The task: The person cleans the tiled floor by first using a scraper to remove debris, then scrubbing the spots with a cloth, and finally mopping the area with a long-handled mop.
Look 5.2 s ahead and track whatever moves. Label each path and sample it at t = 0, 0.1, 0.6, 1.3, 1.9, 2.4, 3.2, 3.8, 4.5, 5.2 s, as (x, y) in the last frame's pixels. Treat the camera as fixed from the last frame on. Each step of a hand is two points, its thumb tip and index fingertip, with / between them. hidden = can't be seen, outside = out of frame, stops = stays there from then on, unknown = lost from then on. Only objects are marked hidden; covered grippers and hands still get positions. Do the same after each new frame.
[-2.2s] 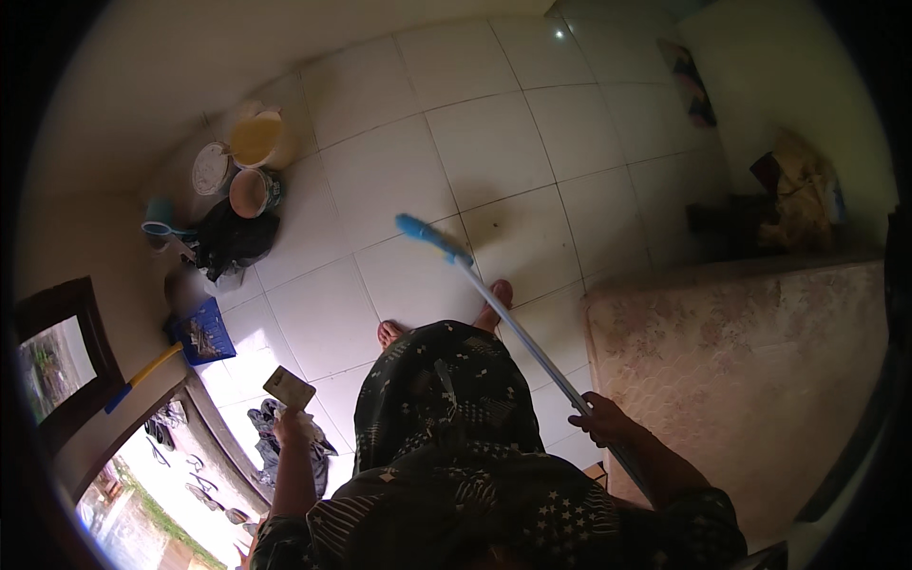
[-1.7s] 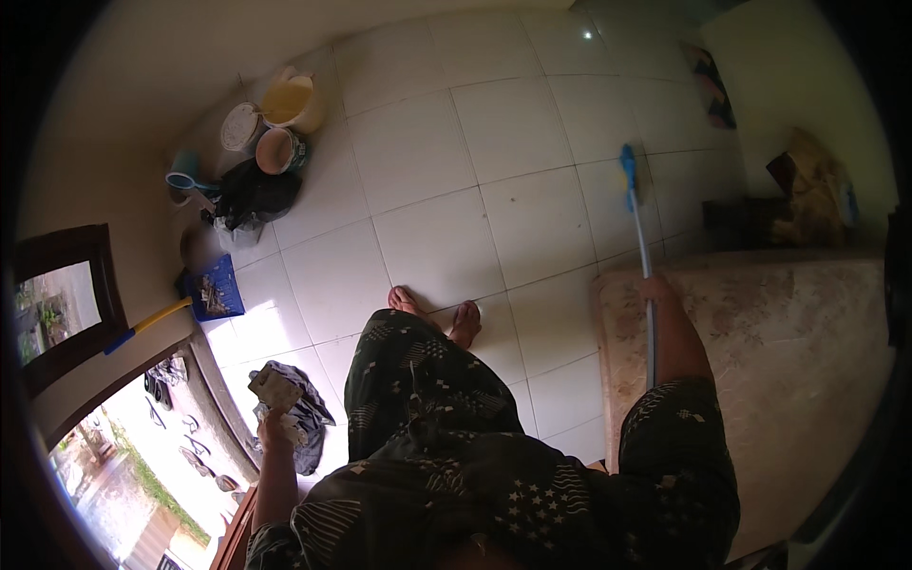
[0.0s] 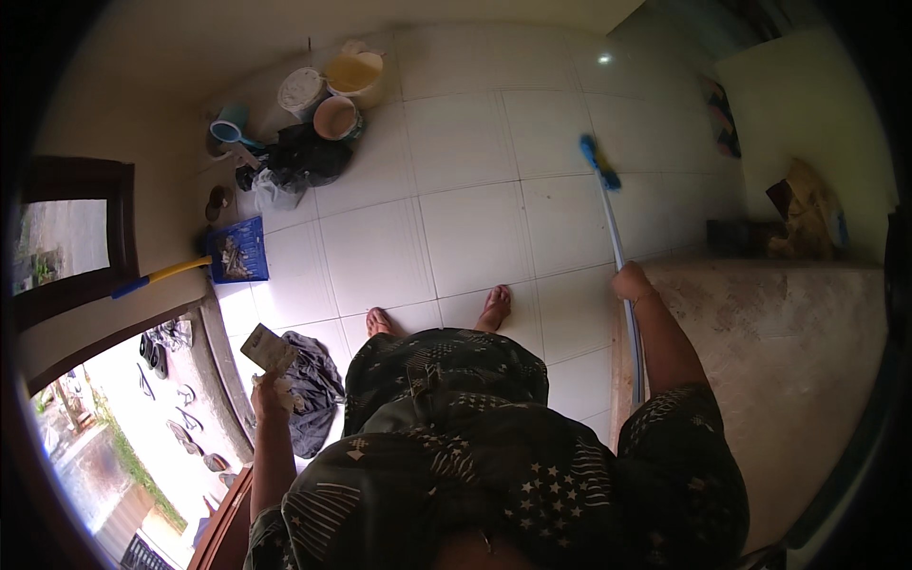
long-handled broom with blue head: (616, 242) (547, 262) (571, 289) (534, 292) (457, 326) (412, 375) (459, 327) (299, 358) (414, 424) (376, 475)
flat metal scraper: (268, 352) (252, 374) (243, 371) (251, 385) (228, 396) (189, 394) (193, 379) (189, 386) (176, 369) (161, 348)
crumpled white cloth: (284, 395) (268, 411) (263, 406) (274, 421) (250, 430) (208, 427) (206, 411) (210, 419) (191, 406) (165, 382)
left hand: (275, 371)/(277, 370) (258, 388)/(261, 388) (248, 385)/(252, 385) (262, 402)/(265, 399) (233, 409)/(238, 408) (197, 408)/(200, 407) (196, 393)/(203, 392) (198, 403)/(204, 399) (176, 386)/(187, 380) (157, 361)/(167, 359)
right hand: (615, 285)/(621, 280) (567, 317)/(573, 307) (598, 391)/(608, 380) (572, 381)/(576, 370) (514, 419)/(518, 405) (433, 437)/(442, 432) (476, 405)/(482, 394) (367, 440)/(373, 427) (423, 489)/(433, 492) (370, 535)/(377, 536)

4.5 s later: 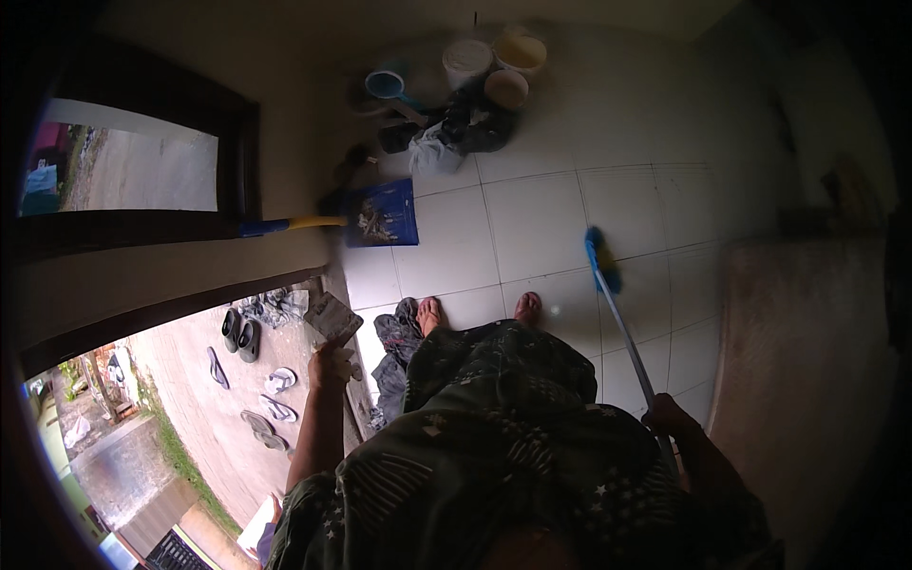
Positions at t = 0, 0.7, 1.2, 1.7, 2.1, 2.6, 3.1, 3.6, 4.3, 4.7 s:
long-handled broom with blue head: (634, 356) (608, 410) (488, 383) (634, 457) (595, 500) (603, 512) (517, 507) (495, 526) (506, 506) (517, 514)
flat metal scraper: (331, 319) (310, 292) (317, 273) (325, 285) (346, 303) (445, 287) (409, 227) (383, 220) (420, 269) (391, 313)
crumpled white cloth: (348, 366) (308, 337) (306, 315) (314, 330) (332, 347) (410, 331) (365, 267) (345, 252) (378, 305) (358, 353)
left hand: (330, 339)/(344, 334) (303, 308)/(315, 307) (309, 290)/(312, 288) (316, 302)/(318, 303) (338, 314)/(340, 319) (431, 301)/(431, 307) (385, 239)/(382, 241) (370, 229)/(368, 230) (401, 283)/(398, 282) (378, 326)/(378, 327)
right hand: (642, 421)/(651, 422) (597, 482)/(602, 482) (503, 464)/(505, 464) (602, 494)/(606, 498) (572, 517)/(575, 519) (568, 551)/(568, 550) (474, 536)/(480, 537) (457, 538)/(458, 543) (455, 544)/(456, 545) (481, 545)/(485, 543)

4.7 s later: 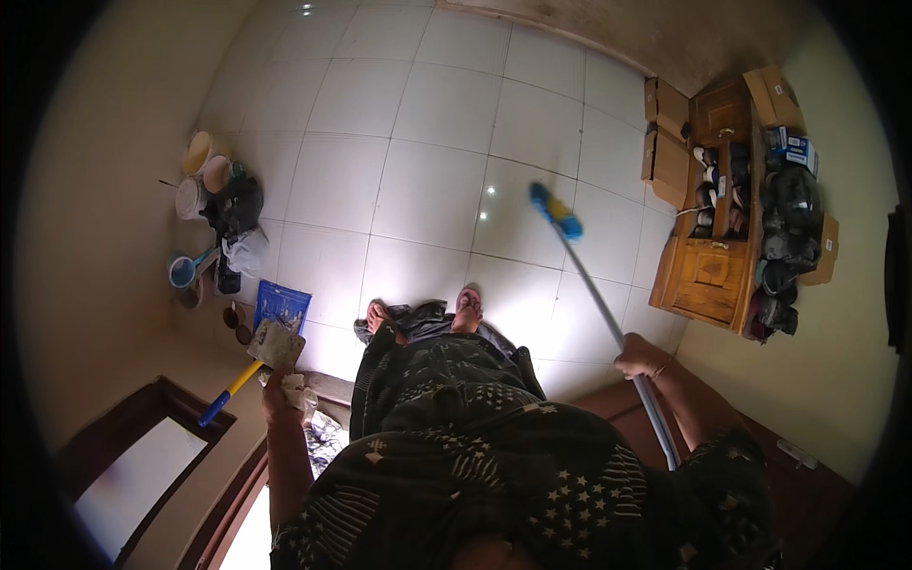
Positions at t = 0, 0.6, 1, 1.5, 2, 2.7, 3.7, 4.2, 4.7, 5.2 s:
long-handled broom with blue head: (606, 313) (565, 289) (386, 329) (384, 168) (339, 265) (451, 106) (398, 106) (391, 90) (423, 44) outside
flat metal scraper: (275, 348) (255, 361) (239, 380) (238, 400) (214, 381) (210, 397) (205, 425) (191, 380) (164, 245) (164, 202)
crumpled white cloth: (299, 393) (282, 403) (264, 415) (265, 428) (241, 407) (242, 414) (232, 443) (217, 399) (183, 258) (180, 210)
left hand: (280, 364)/(285, 364) (263, 379)/(265, 374) (247, 395)/(248, 389) (248, 415)/(250, 410) (223, 395)/(225, 388) (222, 411)/(227, 404) (216, 442)/(221, 434) (199, 396)/(205, 388) (170, 254)/(176, 249) (167, 206)/(173, 207)
right hand: (626, 373)/(627, 368) (614, 368)/(621, 368) (448, 365)/(458, 365) (424, 199)/(432, 193) (430, 282)/(429, 267) (520, 117)/(520, 112) (436, 114)/(441, 109) (440, 101)/(444, 97) (489, 36)/(505, 34) outside

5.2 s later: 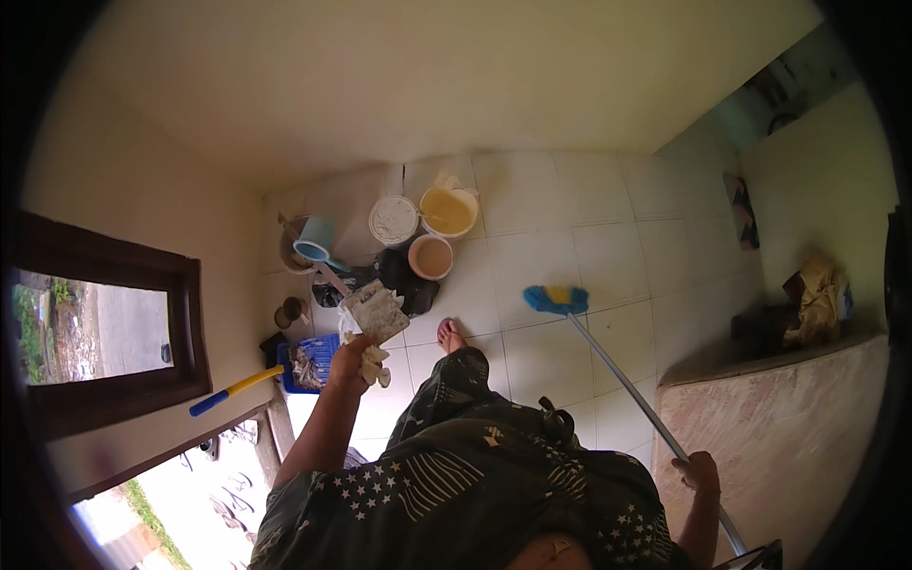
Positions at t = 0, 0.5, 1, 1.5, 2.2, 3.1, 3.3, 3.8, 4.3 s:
long-handled broom with blue head: (641, 405) (624, 262) (512, 132) (464, 134) (557, 134) (659, 239) (632, 229) (635, 296) (654, 267)
flat metal scraper: (375, 313) (341, 259) (383, 305) (402, 353) (399, 290) (413, 258) (396, 278) (404, 320) (463, 324)
crumpled white cloth: (373, 366) (349, 313) (419, 347) (452, 386) (439, 331) (432, 310) (415, 335) (425, 375) (492, 379)
left hand: (371, 335)/(374, 333) (339, 280)/(341, 283) (393, 327)/(399, 326) (420, 370)/(425, 372) (412, 311)/(415, 314) (416, 281)/(417, 285) (397, 305)/(400, 307) (408, 345)/(409, 347) (474, 349)/(474, 351)
right hand: (675, 462)/(684, 472) (680, 309)/(694, 326) (545, 132)/(569, 140) (447, 139)/(454, 137) (571, 134)/(591, 139) (690, 258)/(700, 269) (654, 249)/(663, 255) (671, 340)/(675, 339) (678, 289)/(671, 274)

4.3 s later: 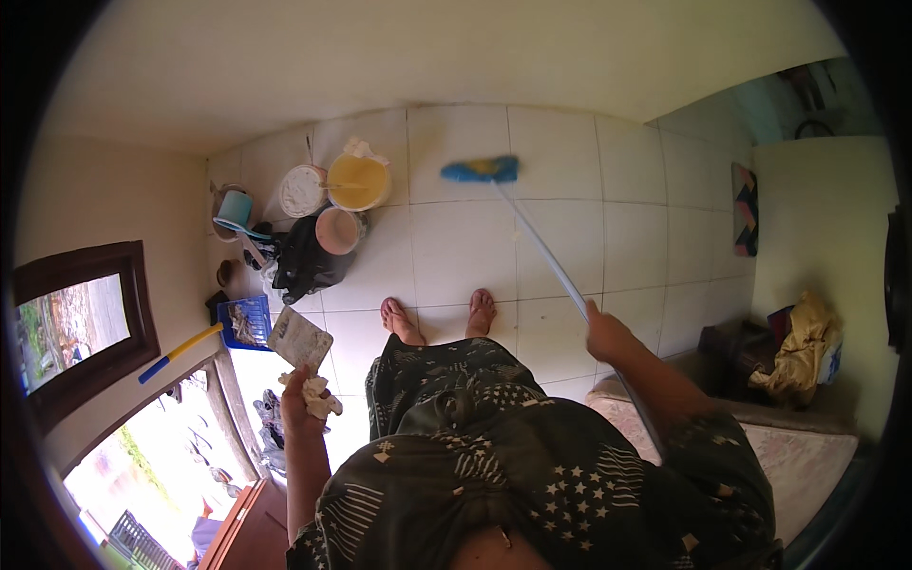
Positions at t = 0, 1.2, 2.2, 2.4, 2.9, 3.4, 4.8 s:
long-handled broom with blue head: (570, 289) (472, 172) (382, 117) (383, 115) (379, 120) (356, 100) (592, 195)
flat metal scraper: (299, 341) (279, 302) (245, 286) (247, 281) (253, 278) (246, 291) (307, 288)
crumpled white cloth: (321, 399) (300, 354) (260, 333) (261, 328) (266, 326) (262, 336) (328, 341)
left hand: (304, 369)/(309, 368) (284, 328)/(286, 329) (247, 308)/(251, 310) (250, 303)/(253, 306) (254, 301)/(258, 303) (249, 311)/(254, 313) (313, 314)/(314, 316)
right hand: (593, 328)/(594, 301) (516, 205)/(504, 174) (411, 117)/(429, 129) (415, 119)/(435, 131) (399, 124)/(424, 129) (377, 101)/(404, 111) (631, 202)/(659, 225)

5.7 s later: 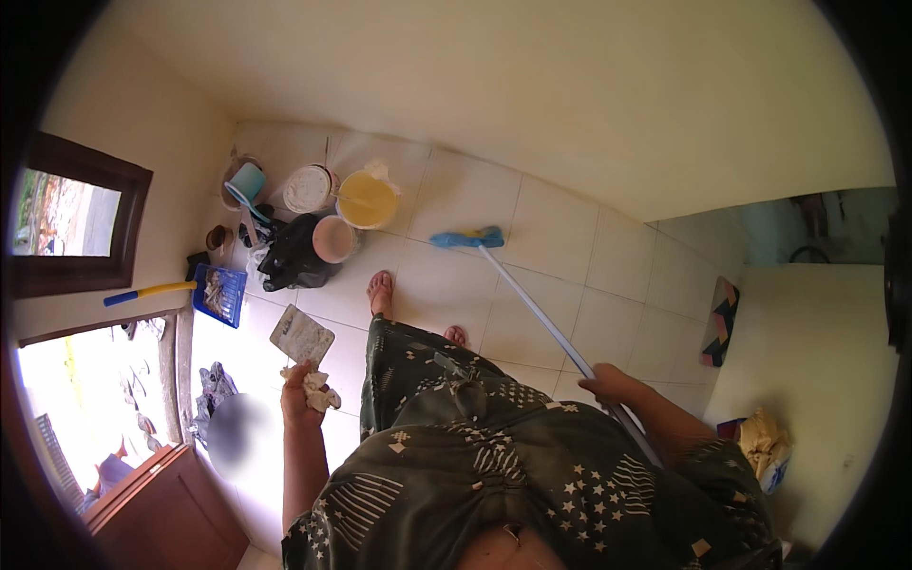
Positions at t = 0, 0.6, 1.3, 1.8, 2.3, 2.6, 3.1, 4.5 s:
long-handled broom with blue head: (566, 346) (545, 363) (454, 403) (605, 396) (567, 402) (561, 440) (580, 380) (461, 481)
flat metal scraper: (302, 338) (295, 334) (234, 344) (261, 365) (267, 387) (275, 389) (258, 417) (195, 393)
crumpled white cloth: (319, 392) (305, 391) (237, 394) (259, 416) (272, 436) (281, 438) (271, 464) (201, 435)
left hand: (306, 363)/(309, 365) (295, 360)/(298, 360) (230, 368)/(235, 369) (256, 389)/(259, 389) (266, 412)/(269, 410) (274, 414)/(278, 412) (261, 439)/(265, 439) (194, 415)/(201, 413)
right hand: (584, 381)/(594, 384) (564, 413)/(568, 399) (466, 453)/(476, 443) (605, 441)/(612, 438) (575, 421)/(579, 421) (574, 465)/(582, 463) (561, 364)/(564, 366) (466, 498)/(476, 496)

